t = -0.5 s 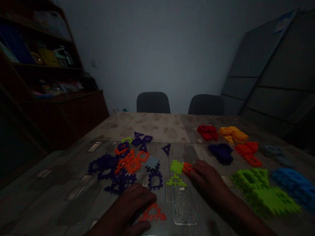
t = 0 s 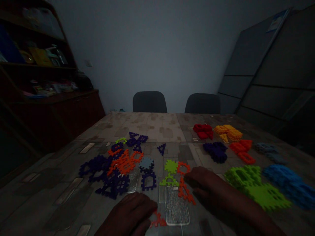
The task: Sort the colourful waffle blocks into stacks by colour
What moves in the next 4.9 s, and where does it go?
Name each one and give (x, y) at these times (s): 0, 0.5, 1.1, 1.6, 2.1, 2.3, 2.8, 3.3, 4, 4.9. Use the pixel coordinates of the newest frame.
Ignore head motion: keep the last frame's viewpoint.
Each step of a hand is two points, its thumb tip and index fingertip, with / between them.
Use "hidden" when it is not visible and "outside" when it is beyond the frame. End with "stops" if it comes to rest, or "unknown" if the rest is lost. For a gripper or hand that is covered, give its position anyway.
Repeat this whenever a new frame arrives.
orange triangle waffle block: (158, 220) (163, 213) (157, 216) (157, 215) (158, 212) (158, 212) (156, 210) stops
orange triangle waffle block: (186, 191) (175, 199) (161, 209) (157, 212) (157, 210) stops
orange square frame block: (184, 168) (184, 168) (184, 168) (184, 168) (184, 168) (184, 168) (182, 169) (183, 173) (192, 181) (192, 184)
orange square frame block: (137, 157) (137, 157) (137, 157) (137, 157) (137, 157) (137, 157) (137, 157) (140, 156) (140, 151) (192, 181)
lime green solid square block: (171, 166) (171, 166) (171, 166) (171, 166) (171, 166) (171, 166) (171, 166) (171, 166) (184, 191) (186, 189)
left hand: (151, 223)/(161, 210) (157, 220)/(168, 207) (144, 203)/(153, 192) (154, 233)/(159, 199) (152, 223)/(161, 199) (151, 223)/(160, 198) (126, 166)/(131, 158) (138, 160)/(141, 148) (140, 156)/(142, 139) (174, 183)/(189, 169)

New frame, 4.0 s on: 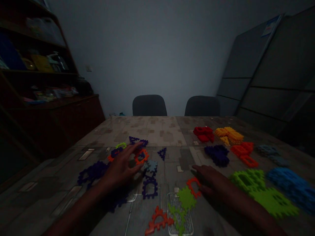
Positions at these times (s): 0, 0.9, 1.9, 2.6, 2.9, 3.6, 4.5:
orange square frame block: (141, 157) (195, 187) (194, 183) (196, 181) (196, 179) (194, 181) (194, 188)
lime green solid square block: (187, 198) (189, 197) (189, 197) (189, 197) (189, 197) (182, 184) (172, 176)
left hand: (141, 162)/(143, 144) (176, 190)/(191, 174) (148, 226)/(167, 203) (146, 228)/(164, 205) (150, 225)/(165, 201) (186, 199)/(188, 172) (129, 180)/(131, 174)
right hand: (201, 187)/(190, 171) (208, 174)/(198, 163) (203, 191)/(188, 170) (198, 189)/(189, 166) (201, 187)/(188, 163) (197, 190)/(186, 162) (203, 200)/(187, 168)

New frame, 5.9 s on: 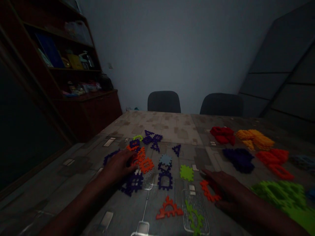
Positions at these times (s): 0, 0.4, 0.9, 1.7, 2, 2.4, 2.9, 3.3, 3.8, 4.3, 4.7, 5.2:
orange triangle waffle block: (139, 157) (145, 162) (162, 186) (166, 203) (169, 212) (169, 212) (169, 212) (169, 212) (169, 212) (169, 212) hidden hidden
orange triangle waffle block: hidden (143, 164) (148, 175) (160, 197) (149, 195) (157, 193) (156, 188) (156, 185) (157, 186) (171, 212) stops
left hand: (137, 165)/(138, 155) (143, 165)/(146, 154) (158, 185)/(167, 184) (158, 193)/(165, 201) (151, 186)/(157, 196) (154, 195)/(152, 193) (156, 197)/(165, 196) (149, 191)/(156, 185) (150, 192)/(159, 177) (164, 222)/(175, 191) (163, 220)/(177, 194) (153, 182)/(158, 173)

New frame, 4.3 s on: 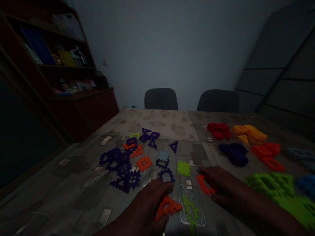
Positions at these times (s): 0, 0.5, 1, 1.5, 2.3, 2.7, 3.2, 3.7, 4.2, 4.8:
orange triangle waffle block: (137, 151) (137, 151) (137, 151) (140, 149) (130, 181) (173, 206) (166, 203) (167, 203) (165, 203) (169, 203)
left hand: (161, 216)/(172, 186) (161, 214)/(173, 189) (150, 178)/(155, 169) (141, 153)/(139, 154) (135, 176)/(127, 183) (163, 206)/(156, 205) (159, 203)/(150, 209) (160, 212)/(155, 215) (159, 223)/(162, 200) (157, 210)/(168, 185)
right hand: (215, 195)/(199, 170) (215, 196)/(199, 170) (216, 195)/(200, 170) (214, 183)/(204, 164) (213, 180)/(202, 166) (218, 177)/(205, 163) (179, 218)/(172, 185) (172, 206)/(172, 204) (177, 208)/(173, 203) (189, 198)/(181, 192)

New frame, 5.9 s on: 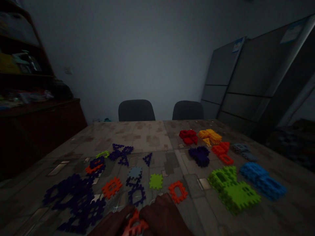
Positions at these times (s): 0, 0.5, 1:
orange triangle waffle block: (134, 227) (135, 226) (163, 196)
orange triangle waffle block: (134, 224) (134, 224) (158, 194)
right hand: (139, 234)/(143, 220) (138, 228)/(143, 220) (164, 198)/(165, 195)

